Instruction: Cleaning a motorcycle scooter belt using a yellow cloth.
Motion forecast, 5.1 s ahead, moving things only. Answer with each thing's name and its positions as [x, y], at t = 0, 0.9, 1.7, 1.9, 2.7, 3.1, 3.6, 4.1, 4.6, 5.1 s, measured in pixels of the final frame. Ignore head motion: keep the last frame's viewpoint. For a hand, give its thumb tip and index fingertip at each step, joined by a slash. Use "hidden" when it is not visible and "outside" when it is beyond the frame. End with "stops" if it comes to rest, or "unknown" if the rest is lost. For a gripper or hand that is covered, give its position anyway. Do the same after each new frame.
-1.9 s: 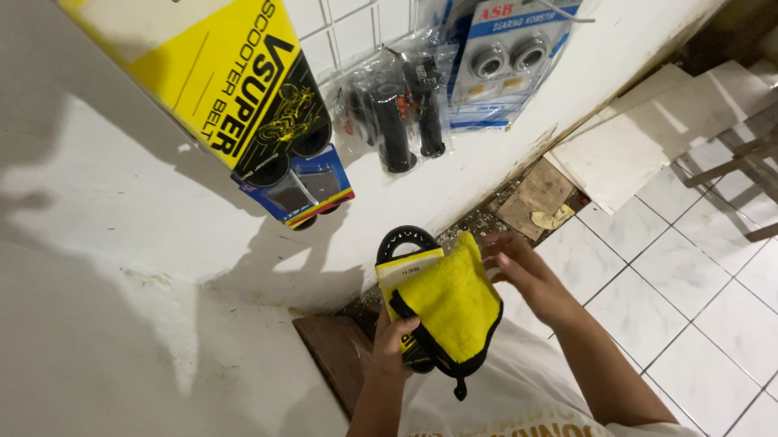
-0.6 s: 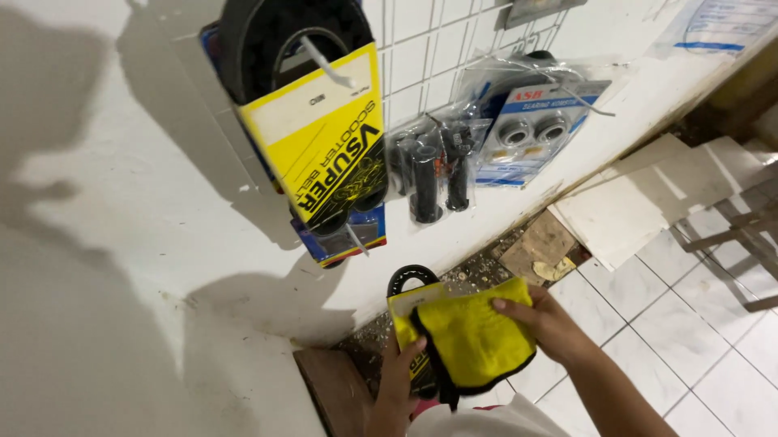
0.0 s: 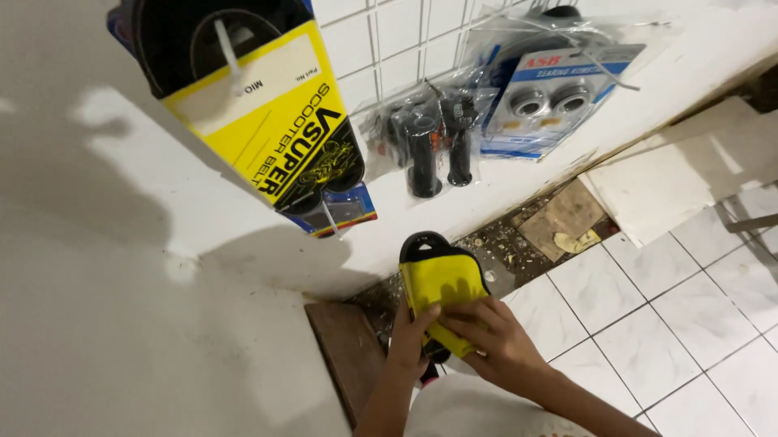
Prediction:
black scooter belt in yellow sleeve: [429, 295] [443, 286] [455, 309] [447, 317] [434, 319] [444, 322] [450, 326] [451, 328] [429, 314] [424, 312]
yellow cloth with black trim: [447, 297] [463, 291] [481, 327] [469, 335] [455, 340] [464, 344] [466, 340] [469, 345] [459, 323] [457, 315]
left hand: [431, 307]/[423, 281] [448, 296]/[432, 274] [444, 335]/[441, 294] [430, 344]/[437, 301] [416, 345]/[418, 300] [426, 345]/[428, 303] [459, 354]/[449, 306] [441, 336]/[448, 306] [420, 323]/[430, 297] [424, 328]/[420, 300]
right hand: [464, 352]/[444, 322] [495, 327]/[484, 313] [487, 313]/[481, 297] [473, 320]/[471, 305] [471, 319]/[477, 316] [480, 323]/[487, 319] [482, 322]/[492, 320] [499, 312]/[495, 316] [524, 321]/[495, 307] [482, 362]/[453, 333]

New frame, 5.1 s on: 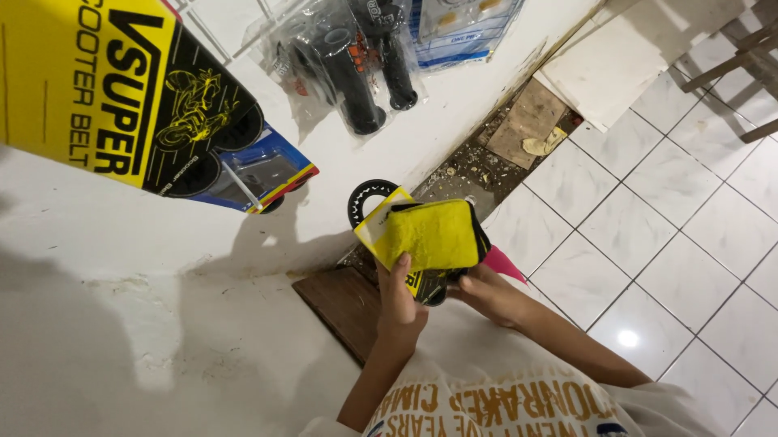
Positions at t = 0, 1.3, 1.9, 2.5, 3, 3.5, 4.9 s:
black scooter belt in yellow sleeve: [402, 242] [413, 248] [437, 254] [438, 250] [437, 254] [438, 251] [434, 259]
yellow cloth with black trim: [436, 235] [450, 260] [464, 276] [474, 285] [481, 259] [460, 262] [462, 248]
left hand: [404, 256]/[396, 231] [409, 266]/[402, 229] [442, 279]/[437, 238] [442, 269]/[433, 233] [404, 255]/[438, 239] [409, 259]/[433, 239] [403, 261]/[430, 240]
right hand: [470, 276]/[438, 257] [529, 232]/[496, 201] [460, 281]/[464, 244] [472, 285]/[462, 244] [477, 256]/[481, 221] [457, 266]/[460, 233] [470, 260]/[465, 220]

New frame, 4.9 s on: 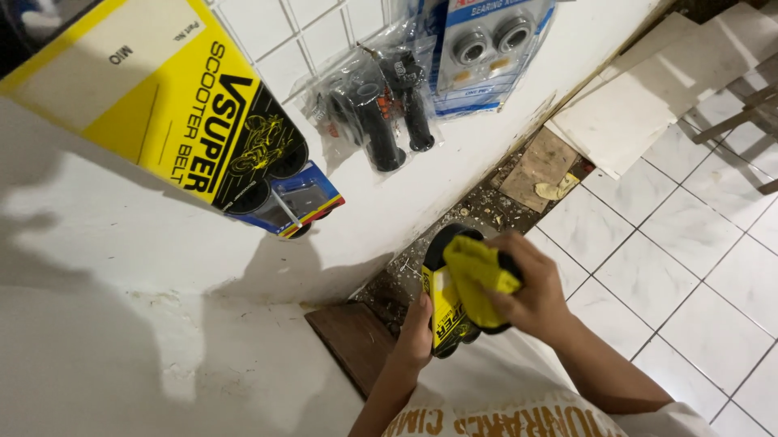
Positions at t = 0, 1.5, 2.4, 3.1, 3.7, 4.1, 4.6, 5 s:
yellow cloth with black trim: [481, 280] [467, 305] [468, 314] [472, 289] [462, 314] [473, 301] [485, 293] [481, 302]
left hand: [423, 293]/[449, 273] [422, 296]/[452, 280] [411, 295]/[445, 276] [434, 301]/[451, 285] [428, 296]/[454, 284] [427, 294]/[456, 281] [426, 294]/[456, 277] [431, 295]/[465, 284]
right hand: [489, 291]/[483, 254] [476, 291]/[476, 259] [476, 306]/[474, 269] [485, 296]/[479, 259] [476, 310]/[470, 278] [474, 304]/[479, 278] [488, 297]/[490, 267] [500, 307]/[489, 263]

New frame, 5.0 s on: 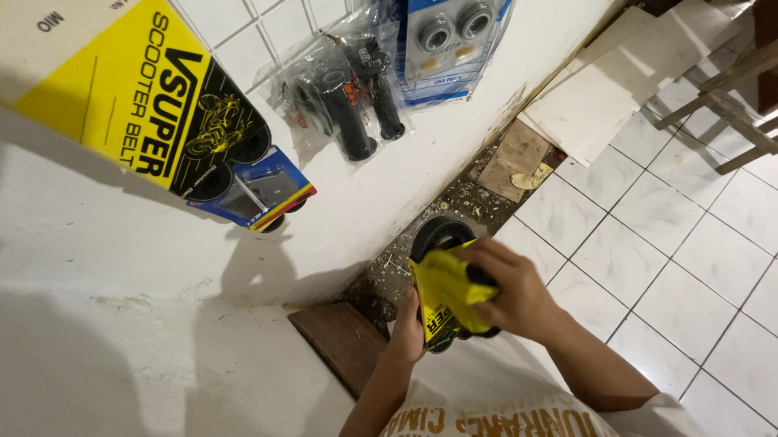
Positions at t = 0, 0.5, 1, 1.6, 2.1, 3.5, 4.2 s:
yellow cloth with black trim: [457, 289] [462, 283] [465, 274] [447, 297] [478, 262] [481, 265] [464, 276]
left hand: [410, 287]/[444, 274] [411, 288]/[443, 276] [407, 290]/[439, 275] [408, 291]/[433, 274] [396, 293]/[426, 278] [406, 292]/[430, 271] [410, 287]/[437, 273]
right hand: [475, 293]/[463, 250] [473, 288]/[464, 248] [468, 279]/[461, 246] [448, 297]/[440, 261] [475, 257]/[477, 233] [483, 268]/[481, 234] [474, 281]/[463, 243]

